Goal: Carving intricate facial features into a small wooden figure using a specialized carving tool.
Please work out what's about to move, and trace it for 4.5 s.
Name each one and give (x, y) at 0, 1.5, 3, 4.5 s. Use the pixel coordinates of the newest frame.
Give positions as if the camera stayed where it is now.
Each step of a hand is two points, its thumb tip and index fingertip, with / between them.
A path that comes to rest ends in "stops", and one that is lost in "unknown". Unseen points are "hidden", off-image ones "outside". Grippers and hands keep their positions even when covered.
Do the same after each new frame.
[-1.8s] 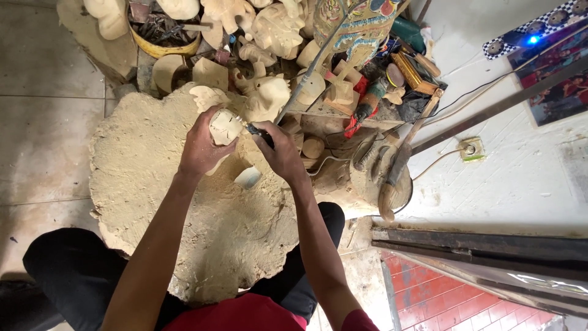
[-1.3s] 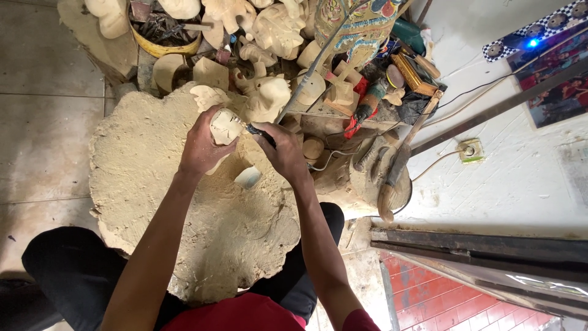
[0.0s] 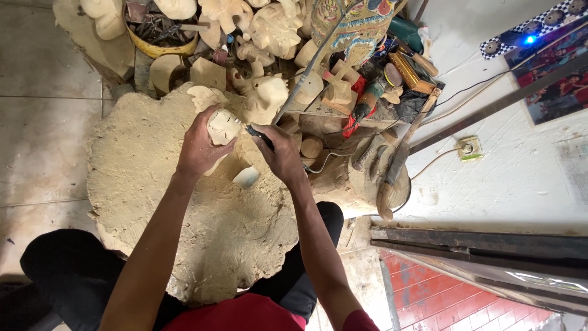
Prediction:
black rotary carving tool: (261, 137) (257, 157) (251, 152) (250, 147)
right hand: (251, 137)/(247, 125) (250, 158)/(252, 152) (243, 155)/(251, 152) (242, 150)/(249, 146)

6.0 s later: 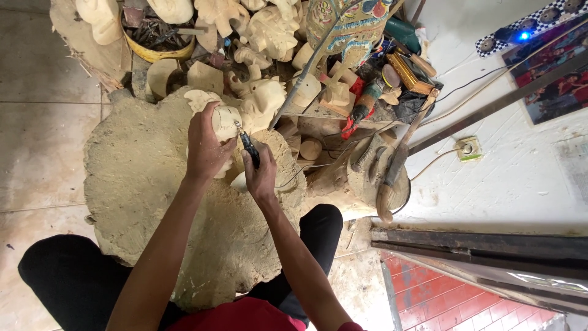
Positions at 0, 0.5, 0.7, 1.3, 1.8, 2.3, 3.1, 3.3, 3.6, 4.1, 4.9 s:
small pale wooden figure: (224, 131) (225, 130) (224, 131) (225, 129) (222, 130) (209, 136) (219, 130) stops
black rotary carving tool: (250, 148) (253, 147) (252, 149) (243, 148) (253, 149) (253, 156) (245, 146) (241, 149) (243, 148) (249, 137) (245, 131)
left hand: (236, 139)/(218, 100) (236, 139)/(217, 101) (236, 139)/(217, 102) (235, 141)/(218, 99) (237, 139)/(217, 101) (232, 143)/(211, 97) (232, 135)/(210, 108) stops
right hand: (242, 151)/(249, 146) (248, 153)/(252, 147) (245, 152)/(250, 147) (235, 151)/(240, 145) (246, 152)/(251, 144) (246, 156)/(250, 150) (239, 148)/(241, 139) (236, 151)/(238, 142) (237, 149)/(237, 141) (243, 139)/(243, 129) (235, 134)/(233, 122)

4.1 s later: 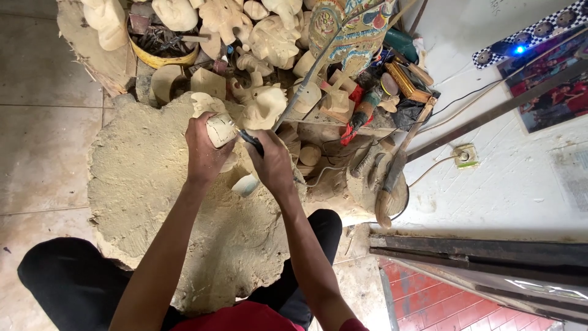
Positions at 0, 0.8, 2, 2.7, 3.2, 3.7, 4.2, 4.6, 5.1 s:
small pale wooden figure: (221, 134) (219, 136) (220, 134) (221, 135) (220, 139) (216, 149) (215, 147) (217, 151) (223, 153)
black rotary carving tool: (252, 142) (248, 136) (256, 136) (256, 146) (248, 150) (252, 148) (244, 151) (247, 150) (251, 151)
left hand: (235, 140)/(213, 112) (235, 140)/(214, 113) (234, 139)/(212, 114) (235, 141)/(212, 113) (224, 151)/(212, 114) (232, 147)/(215, 113) (226, 155)/(212, 111) (235, 164)/(219, 116) (236, 160)/(221, 117)
right hand: (246, 144)/(246, 134) (238, 138)/(237, 128) (250, 138)/(248, 128) (248, 148)/(247, 136) (240, 155)/(239, 143) (247, 150)/(247, 140) (239, 151)/(239, 142) (243, 147)/(241, 139) (246, 151)/(246, 144)

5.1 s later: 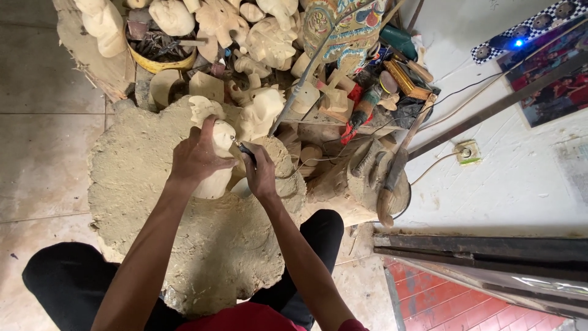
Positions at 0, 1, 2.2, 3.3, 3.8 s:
small pale wooden figure: (220, 155) (218, 152) (219, 151) (217, 153) (206, 158)
left hand: (233, 162)/(216, 120) (230, 159)/(215, 117) (227, 156)/(215, 115) (229, 161)/(214, 118) (220, 152)/(192, 113)

